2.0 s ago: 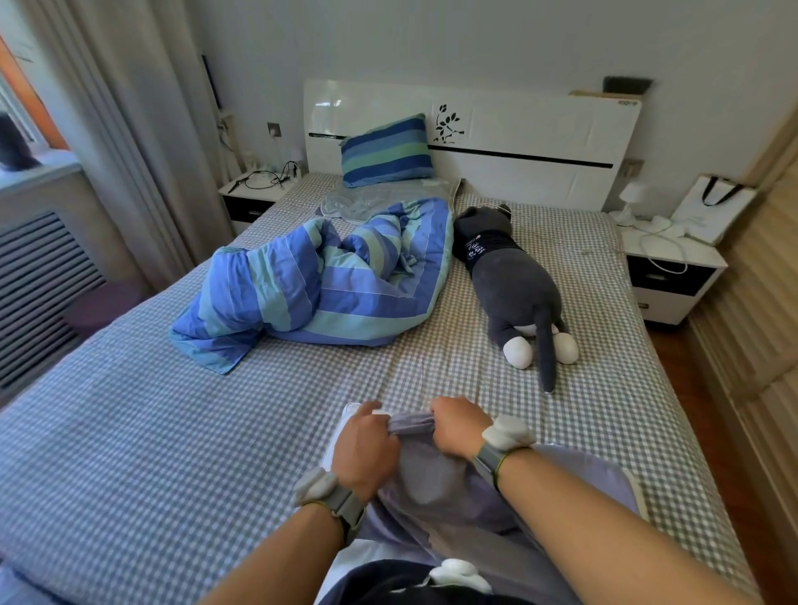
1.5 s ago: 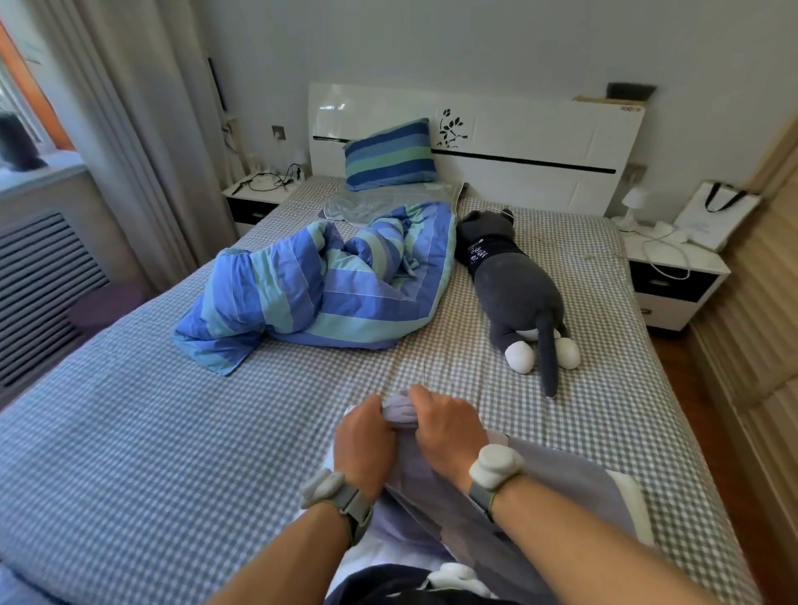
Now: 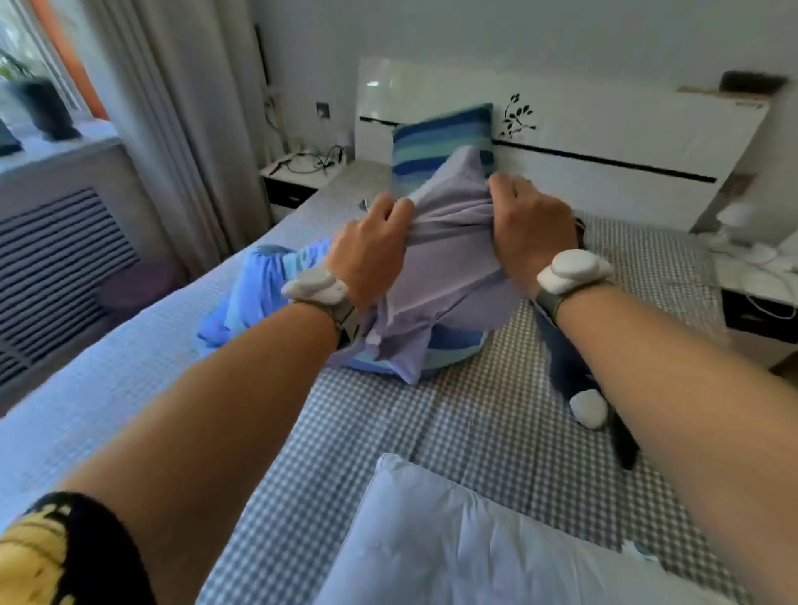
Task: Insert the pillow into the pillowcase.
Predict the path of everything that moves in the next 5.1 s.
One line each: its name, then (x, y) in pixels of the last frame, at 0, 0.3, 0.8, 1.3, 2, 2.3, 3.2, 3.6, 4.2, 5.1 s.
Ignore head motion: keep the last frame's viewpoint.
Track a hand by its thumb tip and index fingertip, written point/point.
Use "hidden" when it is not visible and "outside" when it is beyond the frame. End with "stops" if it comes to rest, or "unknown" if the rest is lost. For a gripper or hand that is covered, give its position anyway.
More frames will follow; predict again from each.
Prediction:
purple pillowcase with cat print: (443, 256) (402, 363) (392, 397) (399, 441) (401, 467) (414, 480) (425, 508) (458, 530) (446, 529) (444, 589)
white pillow: (486, 555) (486, 555) (486, 555) (486, 555) (486, 555) (486, 555) (486, 555) (486, 555) (486, 555) outside
left hand: (392, 221)/(394, 213) (375, 419)/(370, 412) (371, 462)/(367, 462) (379, 532)/(377, 527) (332, 564)/(320, 586) (356, 518)/(359, 511) (421, 559)/(415, 560) (401, 577)/(396, 576) (339, 554)/(341, 559) (346, 571)/(371, 568)
right hand: (510, 187)/(504, 178) (427, 403)/(423, 398) (412, 459)/(410, 458) (459, 490)/(450, 485) (491, 507)/(482, 509) (527, 535)/(523, 545) (519, 500)/(523, 518) (605, 556)/(609, 541) (391, 479)/(406, 463) (437, 530)/(433, 510)

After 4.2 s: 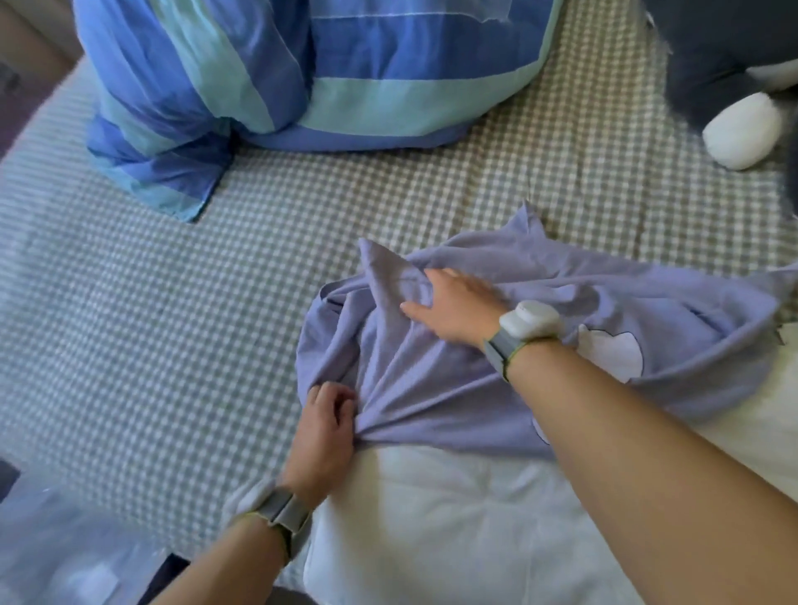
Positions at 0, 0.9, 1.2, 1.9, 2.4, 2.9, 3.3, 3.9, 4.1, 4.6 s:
purple pillowcase with cat print: (499, 349) (522, 488) (695, 477) (521, 421) (432, 311) (420, 310) (404, 299) (410, 289) (413, 301) (407, 302)
white pillow: (536, 511) outside outside outside (608, 520) (650, 530) (610, 534) (606, 580) (677, 583) outside
left hand: (351, 400)/(354, 407) (328, 474)/(382, 447) outside/(404, 515) outside (317, 433)/(305, 443) (306, 461)/(331, 414) (398, 462)/(389, 406) (384, 449)/(393, 408) (358, 437)/(350, 458) (347, 424)/(332, 436)
right hand: (405, 299)/(426, 271) (501, 407)/(483, 355) outside (534, 237)/(551, 238) (360, 576)/(367, 499) (467, 485)/(463, 415) (433, 472)/(452, 374) (454, 453)/(399, 415) (474, 466)/(433, 424) (479, 473)/(463, 449)

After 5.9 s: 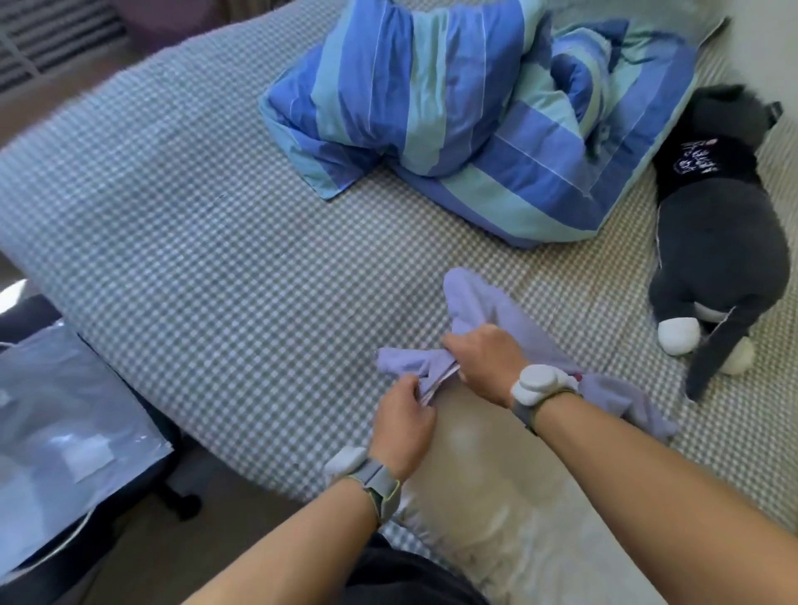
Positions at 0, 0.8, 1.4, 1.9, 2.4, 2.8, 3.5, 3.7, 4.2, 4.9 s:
purple pillowcase with cat print: (493, 324) (508, 334) (505, 340) (512, 341) (497, 332) (505, 342) (491, 345) (496, 348) (520, 339) (502, 340)
white pillow: (536, 486) (536, 486) (536, 486) (536, 486) (536, 486) (536, 486) (573, 523) (590, 520) (695, 604) (626, 551)
left hand: (426, 390)/(425, 397) (414, 345)/(404, 345) (392, 368)/(396, 354) (432, 374)/(437, 387) (428, 363)/(450, 357) (434, 377)/(458, 377) (409, 395)/(418, 389) (409, 378)/(417, 372) (457, 429)/(462, 414) (458, 436)/(448, 421)
right hand: (464, 364)/(462, 363) (448, 353)/(442, 353) (419, 381)/(429, 384) (451, 355)/(443, 339) (473, 361)/(476, 382) (461, 383)/(451, 393) (385, 501)/(381, 461) (430, 474)/(442, 450) (485, 417)/(485, 414) (460, 425)/(461, 432)

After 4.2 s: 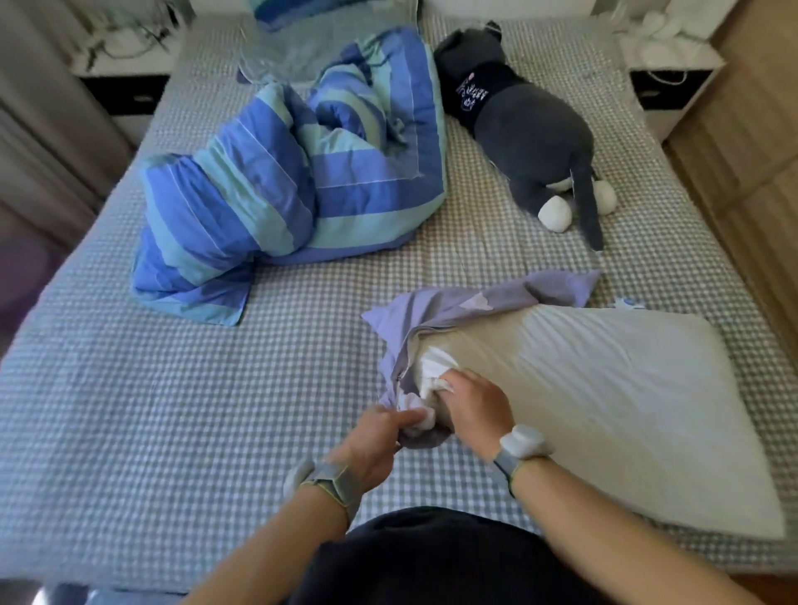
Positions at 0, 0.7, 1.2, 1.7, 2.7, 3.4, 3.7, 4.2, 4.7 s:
purple pillowcase with cat print: (418, 318) (410, 327) (407, 332) (417, 330) (426, 328) (422, 325) (444, 319) (496, 307) (496, 344)
white pillow: (598, 399) (559, 400) (570, 410) (588, 409) (594, 404) (586, 386) (625, 363) (631, 245) (658, 273)
left hand: (424, 412)/(424, 399) (430, 416)/(422, 411) (402, 447)/(423, 414) (412, 428)/(424, 412) (431, 424)/(439, 432) (416, 399)/(404, 406) unknown
right hand: (440, 388)/(441, 385) (432, 407)/(438, 411) (440, 402)/(450, 414) (446, 427)/(435, 411) (458, 441)/(443, 426) (547, 419)/(547, 415) (601, 353)/(613, 337) (509, 344)/(512, 347) (538, 319)/(546, 342)

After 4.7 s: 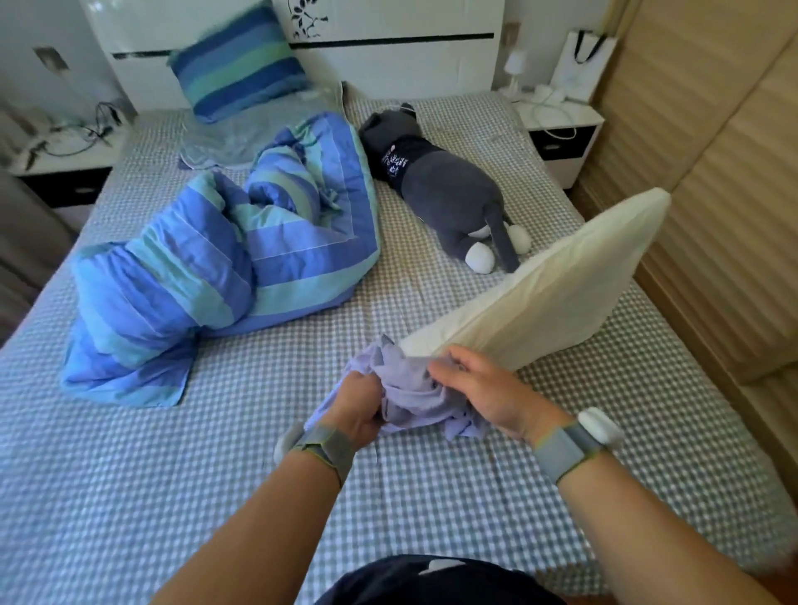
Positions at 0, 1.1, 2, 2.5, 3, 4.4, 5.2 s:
purple pillowcase with cat print: (405, 389) (411, 458) (362, 445) (349, 438) (373, 426) (377, 407) (360, 427)
white pillow: (542, 306) (546, 416) (503, 452) (503, 452) (503, 452) (546, 448) (501, 422)
left hand: (389, 361)/(410, 370) (372, 469)/(358, 475) (292, 520)/(296, 513) (318, 434)/(313, 449) (306, 445)/(310, 463) (435, 483)/(446, 489) (349, 545)/(354, 540)
right hand: (428, 362)/(443, 382) (523, 428)/(515, 452) (438, 469)/(453, 482) (398, 336)/(393, 348) (473, 371)/(472, 367) (469, 385)/(478, 363) (456, 526)/(449, 519)

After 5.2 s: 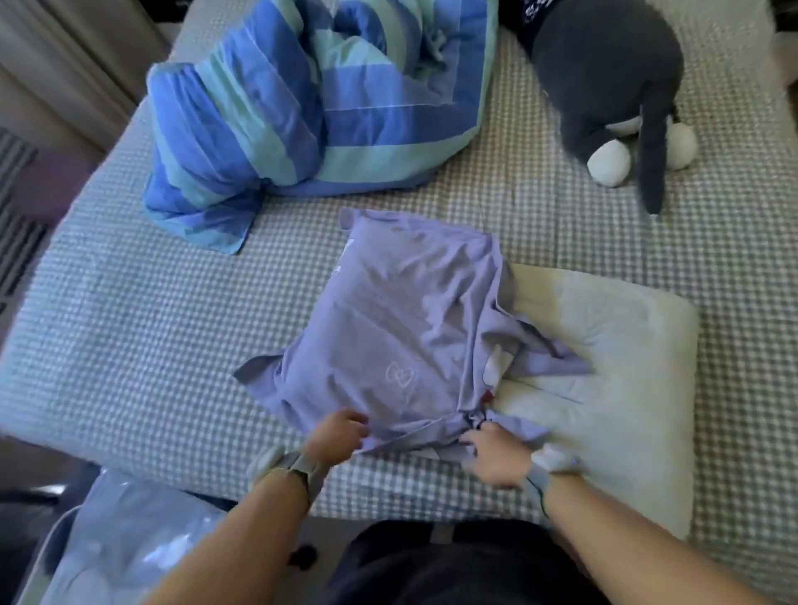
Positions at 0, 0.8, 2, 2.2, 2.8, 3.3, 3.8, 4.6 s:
purple pillowcase with cat print: (399, 331) (462, 358) (479, 368) (485, 357) (432, 343) (400, 345) (430, 352) (484, 369)
white pillow: (561, 374) (617, 444) (656, 380) stops
left hand: (360, 435)/(367, 433) (502, 504)/(497, 502) (388, 422)/(393, 425) (311, 372)/(312, 370) (342, 305)/(338, 321) (270, 301)/(271, 316) (375, 361)/(378, 342) (431, 443)/(422, 405)
right hand: (470, 460)/(466, 449) (688, 321)/(696, 321) (637, 421)/(652, 406) (522, 380)/(524, 344) (436, 373)/(442, 358) (449, 371)/(463, 358) (517, 351)/(536, 354) (591, 455)/(591, 467)

